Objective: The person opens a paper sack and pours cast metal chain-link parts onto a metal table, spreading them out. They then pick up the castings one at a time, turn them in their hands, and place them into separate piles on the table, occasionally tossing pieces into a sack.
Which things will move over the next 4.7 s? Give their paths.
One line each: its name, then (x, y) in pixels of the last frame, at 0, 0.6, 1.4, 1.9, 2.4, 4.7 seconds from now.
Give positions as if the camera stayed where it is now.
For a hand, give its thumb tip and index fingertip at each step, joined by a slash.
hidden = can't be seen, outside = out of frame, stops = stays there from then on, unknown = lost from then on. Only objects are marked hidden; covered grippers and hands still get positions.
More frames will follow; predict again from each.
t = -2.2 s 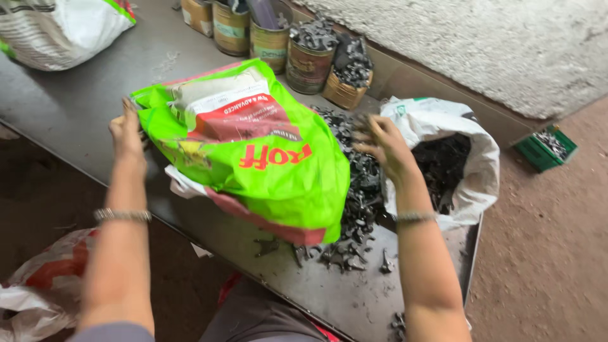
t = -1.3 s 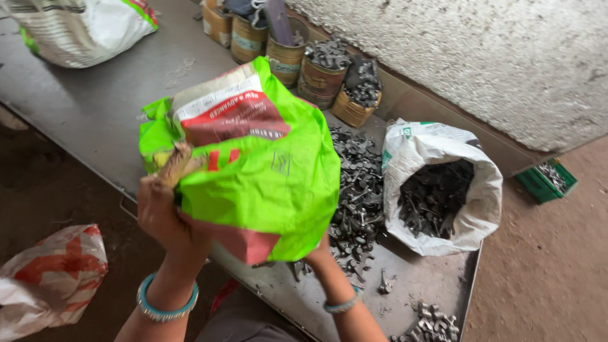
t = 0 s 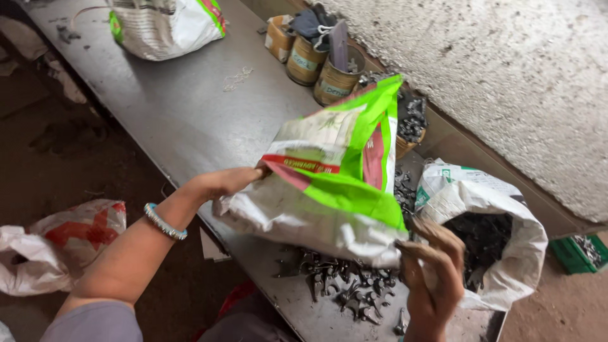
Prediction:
green printed sack with white lining: (323, 181) (319, 157) (312, 195) (302, 175) (293, 178) (300, 180)
left hand: (270, 171)/(277, 179) (247, 177)/(215, 147) (240, 191)/(266, 194) (255, 204)/(256, 189) (241, 175)/(249, 174) (306, 201)/(299, 173)
right hand: (394, 250)/(397, 237) (369, 173)/(372, 178) (399, 167)/(388, 175) (393, 151)/(380, 142) (363, 145)/(343, 144) (355, 332)/(372, 320)

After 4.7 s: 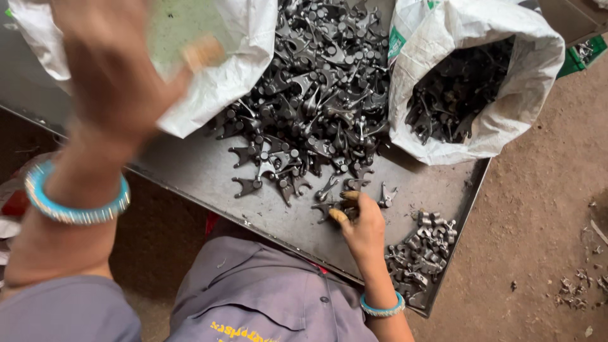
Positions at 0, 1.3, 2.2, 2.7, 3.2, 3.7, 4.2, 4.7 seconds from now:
forked metal casting: (346, 206) (365, 214) (372, 219) (309, 192) (319, 211) (315, 211) (312, 212) hidden
forked metal casting: (357, 181) (357, 181) (357, 181) (354, 190) (348, 205) (336, 204) (327, 204) hidden
forked metal casting: (386, 198) (386, 198) (386, 198) (386, 197) (386, 196) (385, 196) (333, 200) hidden
forked metal casting: hidden hidden hidden hidden (360, 173) (360, 173) (373, 185) (354, 187)
left hand: (215, 95)/(181, 53) (349, 210)/(351, 199) (317, 163)/(336, 174) (308, 163)/(327, 172) (330, 183)/(349, 194) (323, 181)/(340, 192) (322, 179)/(340, 188) (196, 46)/(220, 27)
right hand: (333, 212)/(348, 197) (379, 213)/(370, 207) (389, 222)/(385, 218) (352, 197)/(362, 184) (371, 208)/(377, 194) (384, 204)/(397, 199) (363, 188)/(371, 177) (348, 195)/(357, 178)

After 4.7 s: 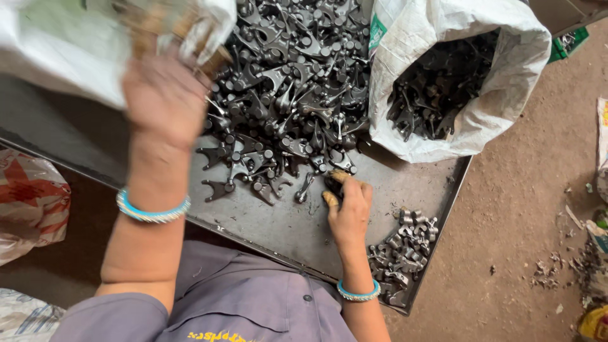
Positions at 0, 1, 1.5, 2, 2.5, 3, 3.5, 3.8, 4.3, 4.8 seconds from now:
forked metal casting: (334, 185) (330, 217) (473, 317) hidden hidden hidden hidden hidden hidden hidden
forked metal casting: (304, 188) (304, 188) (301, 190) (299, 192) (293, 191) (316, 195) (294, 201) (290, 208) (270, 213) hidden
forked metal casting: hidden (342, 166) (342, 166) (342, 166) (342, 166) (342, 166) (344, 167) (331, 193) (274, 207) hidden
forked metal casting: hidden hidden hidden hidden hidden (237, 166) (237, 166) (237, 166) (237, 166) (254, 161)
left hand: (145, 35)/(175, 12) (316, 222)/(317, 215) (310, 204)/(303, 186) (300, 192)/(302, 180) (297, 190)/(298, 177) (304, 181)/(314, 175) (287, 168)/(312, 180) (290, 174)/(312, 183) (278, 181)/(296, 189) (251, 181)/(253, 156)
right hand: (329, 193)/(338, 177) (330, 225)/(337, 209) (462, 290)/(477, 305) (347, 278)/(351, 275) (389, 282)/(391, 280) (349, 226)/(363, 210) (343, 175)/(359, 161) (347, 184)/(346, 176) (331, 187)/(338, 180) (281, 157)/(290, 132)

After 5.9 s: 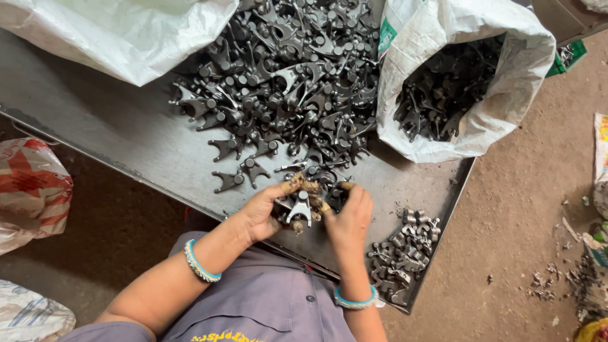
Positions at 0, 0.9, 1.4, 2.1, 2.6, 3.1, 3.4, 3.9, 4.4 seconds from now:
forked metal casting: (300, 208) (303, 209) (300, 208) (268, 137) hidden hidden hidden hidden hidden
forked metal casting: hidden (347, 183) (363, 206) hidden hidden hidden hidden hidden hidden
forked metal casting: hidden hidden hidden (335, 185) (358, 193) (288, 199) (260, 196) (300, 205) (291, 203)
forked metal casting: hidden hidden hidden hidden hidden (333, 187) (359, 201) hidden hidden
forked metal casting: hidden hidden hidden hidden hidden hidden hidden (341, 208) (358, 216)
left hand: (295, 180)/(315, 186) (297, 183)/(314, 187) (293, 184)/(309, 187) (247, 107)/(261, 108) (256, 100)/(264, 93) (291, 185)/(304, 194) (280, 203)/(276, 193) (297, 185)/(310, 194) (290, 186)/(303, 191)
right hand: (328, 202)/(347, 189) (344, 191)/(356, 176) (371, 213)/(378, 206) (327, 194)/(333, 177) (342, 195)/(353, 182) (334, 198)/(334, 180) (360, 209)/(368, 198) (332, 213)/(346, 195) (355, 226)/(368, 211)

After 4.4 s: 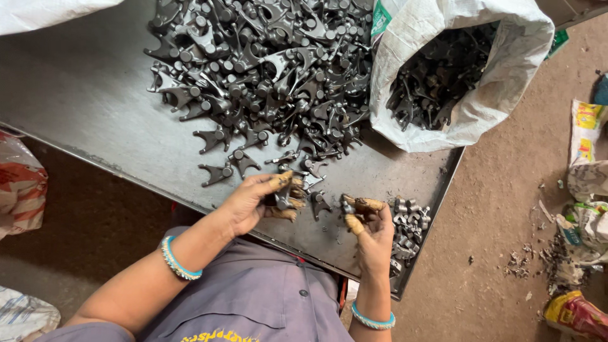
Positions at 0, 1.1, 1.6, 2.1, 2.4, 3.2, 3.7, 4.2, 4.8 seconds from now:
forked metal casting: (350, 206) (286, 194) hidden hidden hidden hidden hidden hidden hidden
forked metal casting: hidden (315, 185) (318, 198) (330, 197) (273, 188) (294, 199) (279, 194) (284, 198) (265, 177)
forked metal casting: hidden hidden (310, 176) (310, 176) (314, 172) (323, 188) hidden hidden hidden
forked metal casting: hidden hidden hidden hidden hidden hidden (315, 198) (334, 195) (271, 166)
left hand: (281, 177)/(295, 182) (275, 172)/(294, 175) outside (290, 187)/(298, 186) (268, 162)/(285, 169) (297, 168)/(309, 182) (289, 166)/(299, 167) (296, 171)/(307, 170) (266, 143)/(285, 153)
right hand: (347, 216)/(360, 201) (314, 193)/(322, 181) (311, 203)/(321, 196) (350, 202)/(340, 198) (306, 183)/(320, 162) (341, 191)/(343, 177) (337, 194)/(351, 185) (331, 206)/(345, 191) (307, 181)/(323, 167)

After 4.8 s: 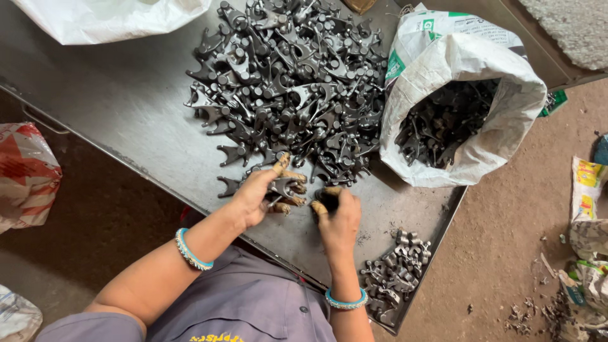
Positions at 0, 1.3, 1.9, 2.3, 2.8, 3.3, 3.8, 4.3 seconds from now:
forked metal casting: (328, 199) (362, 208) (297, 209) (286, 206) (285, 211) (297, 220) (286, 225) (291, 227)
forked metal casting: hidden hidden (343, 193) (367, 223) (376, 223) (359, 221) (293, 220) (304, 221)
left hand: (281, 165)/(297, 176) (223, 72)/(241, 74) (303, 185)/(319, 201) (292, 179)/(307, 197) (293, 186)/(307, 201) (309, 199)/(325, 209) (299, 195)/(314, 207) (308, 194)/(325, 210)
right hand: (315, 205)/(331, 193) (376, 215)/(371, 212) (339, 198)/(350, 181) (369, 226)/(379, 217) (388, 233)/(393, 222) (379, 225)/(368, 219) (350, 211)/(358, 203) (339, 199)/(345, 192)

